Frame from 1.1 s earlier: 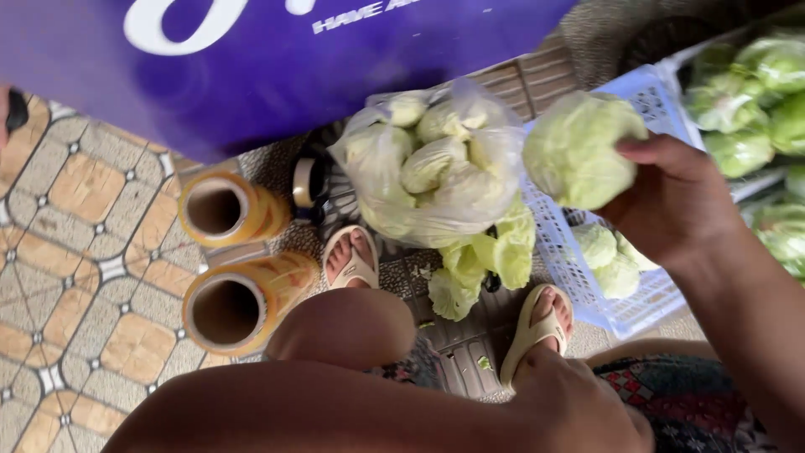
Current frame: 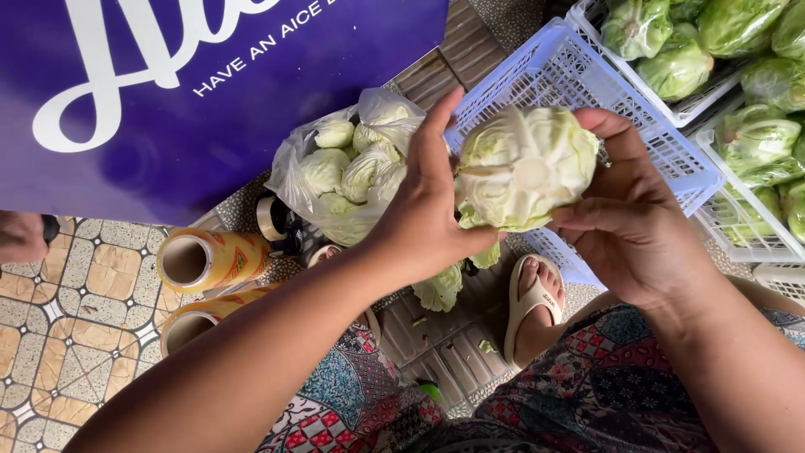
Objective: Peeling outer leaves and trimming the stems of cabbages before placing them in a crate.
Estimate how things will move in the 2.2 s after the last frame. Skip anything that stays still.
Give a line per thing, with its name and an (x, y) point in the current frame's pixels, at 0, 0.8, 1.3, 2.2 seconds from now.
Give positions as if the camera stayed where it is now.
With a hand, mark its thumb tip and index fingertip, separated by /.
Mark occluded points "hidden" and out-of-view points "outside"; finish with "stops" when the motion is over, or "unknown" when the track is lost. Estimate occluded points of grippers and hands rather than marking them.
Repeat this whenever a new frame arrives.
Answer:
pale green cabbage: (526, 167) (521, 178) (510, 188) (496, 197)
left hand: (497, 239)/(462, 100) (500, 222)/(494, 140) (483, 179)/(488, 150) (451, 160)/(465, 102)
right hand: (560, 227)/(579, 121) (537, 225)/(541, 136) (515, 238)/(526, 169) (547, 216)/(521, 164)

